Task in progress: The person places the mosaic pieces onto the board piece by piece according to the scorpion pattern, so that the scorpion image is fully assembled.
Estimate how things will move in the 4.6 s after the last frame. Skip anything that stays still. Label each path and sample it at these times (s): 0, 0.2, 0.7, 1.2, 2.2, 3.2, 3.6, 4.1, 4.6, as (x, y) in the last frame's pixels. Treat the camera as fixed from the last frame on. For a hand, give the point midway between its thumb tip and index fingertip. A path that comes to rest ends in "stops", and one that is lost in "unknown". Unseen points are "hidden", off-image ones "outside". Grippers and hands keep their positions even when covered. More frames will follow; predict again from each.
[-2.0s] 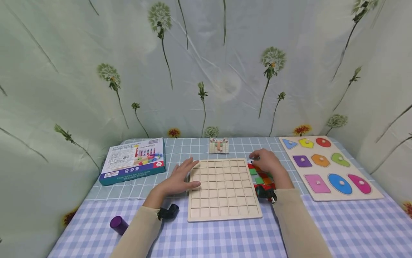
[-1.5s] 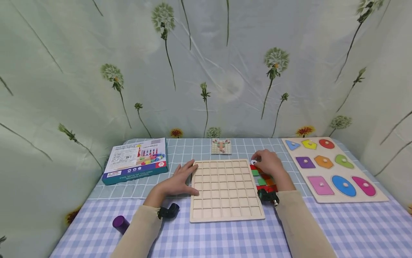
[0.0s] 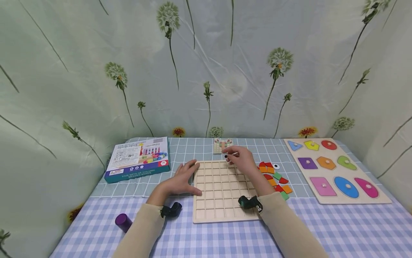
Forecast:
white eye tile: (226, 156) (221, 160) (219, 164) stops
right hand: (223, 155) (219, 158) (217, 161) (215, 163) (217, 167) (261, 155) (271, 162) (275, 167) (273, 164)

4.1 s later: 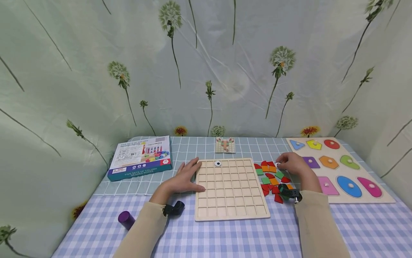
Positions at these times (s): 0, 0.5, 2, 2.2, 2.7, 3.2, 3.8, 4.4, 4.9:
white eye tile: (278, 165) (278, 162) (253, 156) (248, 157) (235, 162) stops
right hand: (277, 166) (275, 163) (251, 155) (247, 155) (234, 161) (231, 161) (230, 162) (236, 159) (255, 153)

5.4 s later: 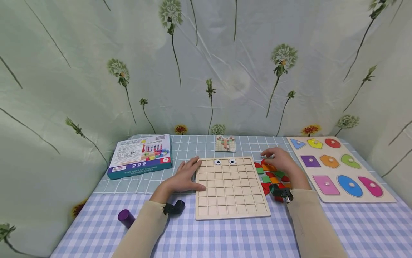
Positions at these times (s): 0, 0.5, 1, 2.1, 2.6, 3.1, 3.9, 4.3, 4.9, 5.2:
red quarter-circle tile: (264, 162) (264, 162) (264, 161) (245, 158) (241, 161) stops
right hand: (262, 159) (262, 162) (263, 162) (245, 157) (240, 160) (240, 160) (242, 157) (257, 155) (266, 161) (265, 162)

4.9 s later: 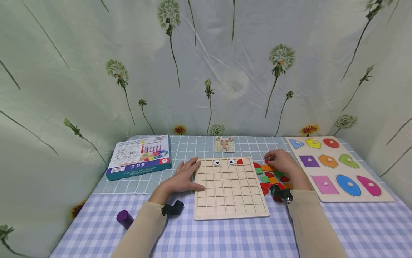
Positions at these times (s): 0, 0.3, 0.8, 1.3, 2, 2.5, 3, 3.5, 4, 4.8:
red quarter-circle tile: (269, 161) (269, 160) (264, 158) (258, 158) (249, 166) stops
right hand: (264, 161) (264, 162) (262, 159) (255, 157) (247, 165) (246, 167) (245, 166) (244, 165) (247, 164) (258, 172)

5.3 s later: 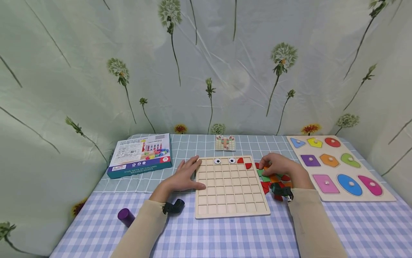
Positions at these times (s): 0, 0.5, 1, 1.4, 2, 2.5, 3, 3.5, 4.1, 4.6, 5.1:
green square tile: (261, 172) (261, 170) (258, 163) (252, 161) (243, 166) stops
right hand: (260, 174) (260, 171) (256, 162) (250, 159) (241, 163) (239, 166) (239, 167) (240, 163) (252, 159) (263, 167) (264, 167)

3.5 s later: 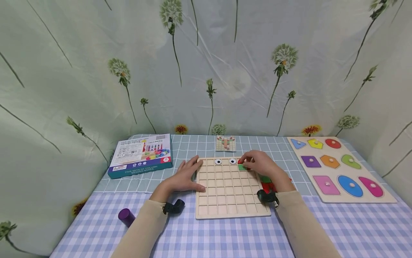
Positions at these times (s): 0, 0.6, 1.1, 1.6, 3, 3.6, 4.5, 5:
orange square tile: hidden hidden (267, 167) (268, 167) (247, 158) (234, 162) (227, 168) (227, 168)
right hand: (240, 164) (253, 159) (263, 168) (264, 168) (245, 158) (232, 164) (226, 168) (226, 168)

